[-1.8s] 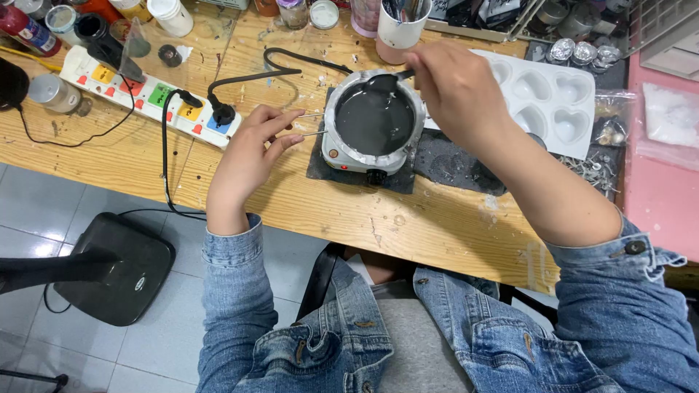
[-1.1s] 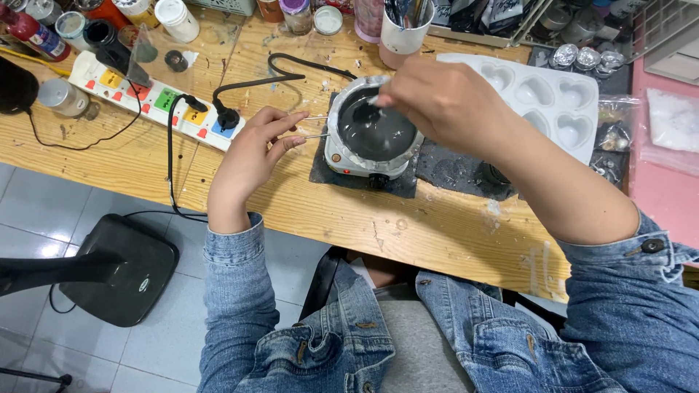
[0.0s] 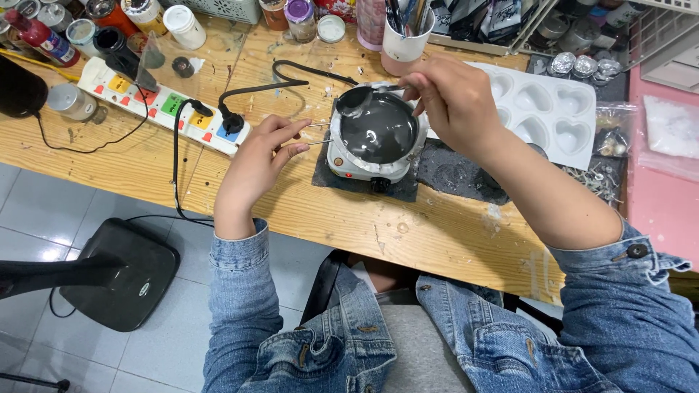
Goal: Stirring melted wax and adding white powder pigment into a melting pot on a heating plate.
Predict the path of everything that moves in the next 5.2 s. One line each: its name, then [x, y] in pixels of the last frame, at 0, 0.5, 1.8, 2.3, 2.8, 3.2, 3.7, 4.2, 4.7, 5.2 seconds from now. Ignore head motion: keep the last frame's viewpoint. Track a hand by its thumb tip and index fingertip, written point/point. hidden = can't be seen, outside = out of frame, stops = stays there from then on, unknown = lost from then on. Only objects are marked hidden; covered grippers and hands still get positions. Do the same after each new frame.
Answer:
metal spoon: [379, 90] [377, 98] [408, 78] [387, 94] [385, 117] [406, 98] [443, 68] [435, 73] [433, 80] [454, 92]
left hand: [307, 149]/[310, 122] [308, 152]/[311, 123] [309, 154]/[310, 127] [310, 153]/[311, 126] [311, 154]/[312, 127] [311, 154]/[312, 127] [314, 161]/[313, 132] stops
right hand: [412, 75]/[407, 80] [434, 71]/[419, 82] [459, 74]/[448, 78] [441, 84]/[427, 91] [449, 100]/[433, 108] [476, 84]/[458, 92] [517, 69]/[497, 71] [497, 75]/[480, 78] [496, 80]/[479, 82] [500, 87]/[493, 97]

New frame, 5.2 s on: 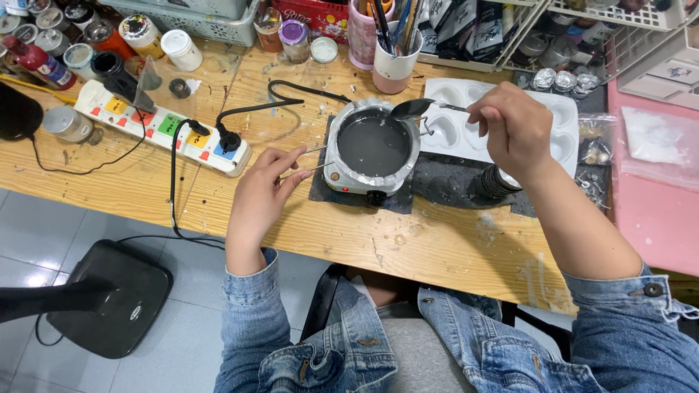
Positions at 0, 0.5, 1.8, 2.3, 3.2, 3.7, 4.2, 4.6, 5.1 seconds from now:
metal spoon: [439, 105] [421, 115] [413, 146] [403, 130] [411, 139] [391, 98] [411, 136] [392, 115] [406, 123]
left hand: [310, 174]/[305, 147] [307, 178]/[303, 152] [314, 184]/[304, 159] [339, 208]/[326, 195] [350, 206]/[373, 220] [355, 208]/[377, 220] [357, 209]/[382, 219] [375, 210]/[397, 213] [394, 213]/[405, 212]
right hand: [482, 100]/[476, 110] [445, 125]/[448, 124] [437, 138]/[439, 144] [444, 115]/[433, 117] [440, 121]/[435, 128] [421, 91]/[417, 92] [450, 112]/[443, 124] [430, 102]/[422, 107] [441, 96]/[438, 106]

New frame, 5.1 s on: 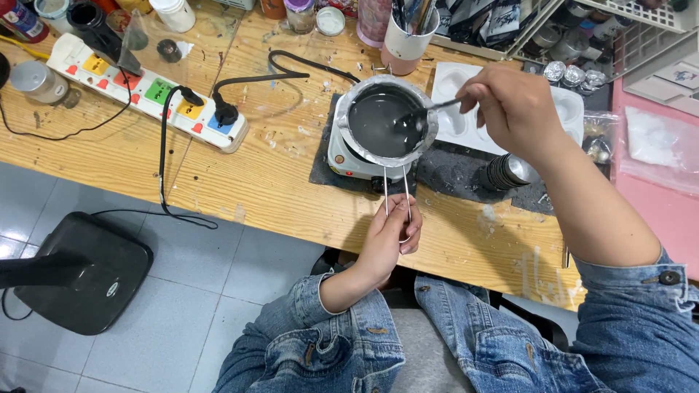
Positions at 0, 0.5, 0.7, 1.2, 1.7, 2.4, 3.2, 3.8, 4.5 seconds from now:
metal spoon: [429, 109] [427, 91] [434, 110] [438, 95] [402, 110] [426, 131] [436, 124] [417, 144] [421, 147]
left hand: [404, 204]/[415, 203] [396, 202]/[408, 206] [395, 203]/[405, 208] [396, 204]/[407, 207] [374, 202]/[377, 188] [383, 214]/[384, 196] stops
right hand: [471, 83]/[466, 94] [462, 81]/[460, 83] [475, 89]/[472, 96] [446, 75]/[450, 77] [425, 97]/[417, 103] [462, 112]/[449, 123] [467, 127]/[456, 128] [475, 143]/[454, 141] [471, 136]/[451, 142]

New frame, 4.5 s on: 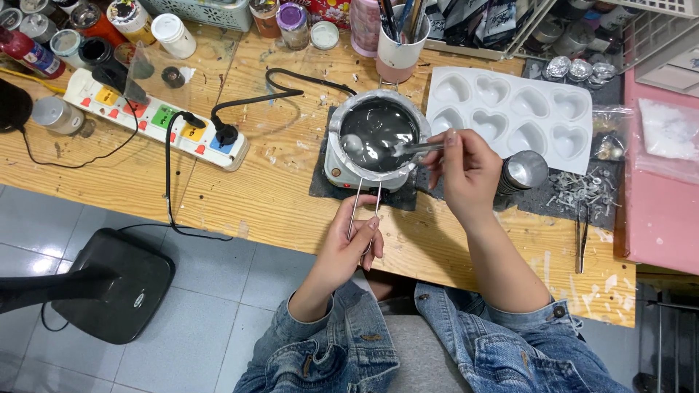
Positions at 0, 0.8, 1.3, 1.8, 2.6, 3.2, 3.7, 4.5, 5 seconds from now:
metal spoon: [404, 150] [425, 124] [405, 151] [413, 135] [401, 149] [408, 145] [398, 149] [418, 130] [401, 154]
left hand: [375, 221]/[378, 203] [376, 222]/[379, 204] [375, 223]/[378, 205] [376, 223]/[379, 205] [377, 225]/[379, 206] [377, 226]/[379, 207] [379, 225]/[381, 207] [369, 223]/[373, 204] [348, 212]/[365, 201]
right hand: [452, 136]/[434, 143] [454, 138]/[449, 136] [438, 145]/[426, 147] [463, 135]/[450, 135] [450, 144]/[436, 145] [440, 145]/[431, 144] [440, 151]/[424, 150] [440, 143]/[435, 136] [442, 146]/[428, 149]

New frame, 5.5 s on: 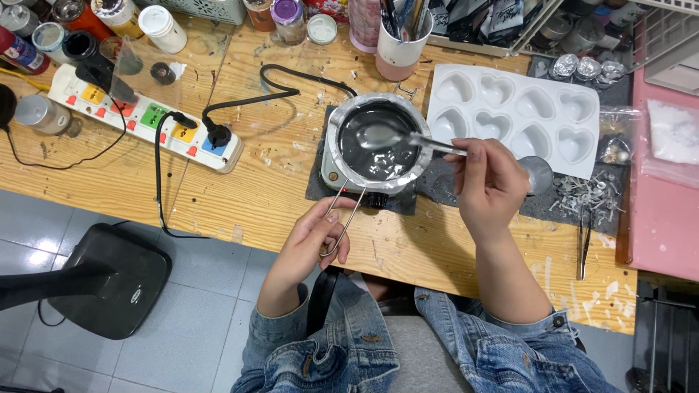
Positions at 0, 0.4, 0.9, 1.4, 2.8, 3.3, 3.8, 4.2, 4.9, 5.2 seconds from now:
metal spoon: [416, 140] [416, 155] [404, 159] [407, 165] [416, 170] [421, 154] [421, 169] [461, 153] [698, 199] [570, 143]
left hand: [334, 210]/[356, 205] [331, 211]/[355, 205] [331, 213]/[353, 204] [331, 212]/[353, 203] [330, 209]/[354, 200] [330, 209]/[354, 198] [332, 207]/[356, 198] [332, 205]/[356, 197] [334, 199]/[352, 191] [340, 205]/[360, 194]
right hand: [475, 144]/[457, 144] [452, 151]/[442, 157] [461, 151]/[444, 155] [463, 160]/[448, 164] [477, 182]/[464, 179] [495, 139]/[474, 144] [488, 171]/[468, 171] [549, 148]/[524, 153] outside [677, 191]/[640, 187]

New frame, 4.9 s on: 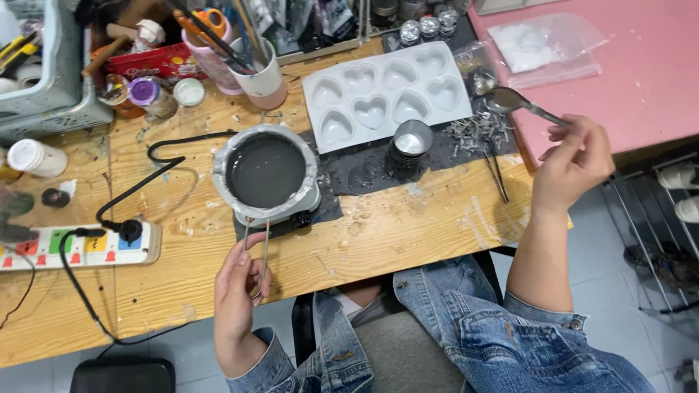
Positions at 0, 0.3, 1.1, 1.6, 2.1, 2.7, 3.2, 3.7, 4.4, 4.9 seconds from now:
metal spoon: [537, 110] [408, 115] [292, 183] [300, 188] [295, 200] [298, 198] [310, 187] [431, 133] [470, 93] [286, 170]
left hand: [246, 253]/[264, 236] [253, 255]/[271, 235] [272, 258]/[285, 239] [268, 261]/[283, 242] [267, 261]/[281, 241] [264, 261]/[279, 241] [262, 258]/[277, 238] [255, 255]/[272, 236] [261, 257]/[274, 237] [282, 270]/[283, 244]
right hand: [578, 121]/[559, 123] [496, 119]/[475, 126] [328, 160]/[318, 166] [345, 166]/[336, 173] [343, 186]/[336, 191] [351, 185]/[342, 188] [365, 158]/[354, 166] [511, 124]/[490, 134] [557, 107]/[531, 112] [308, 171]/[304, 170]

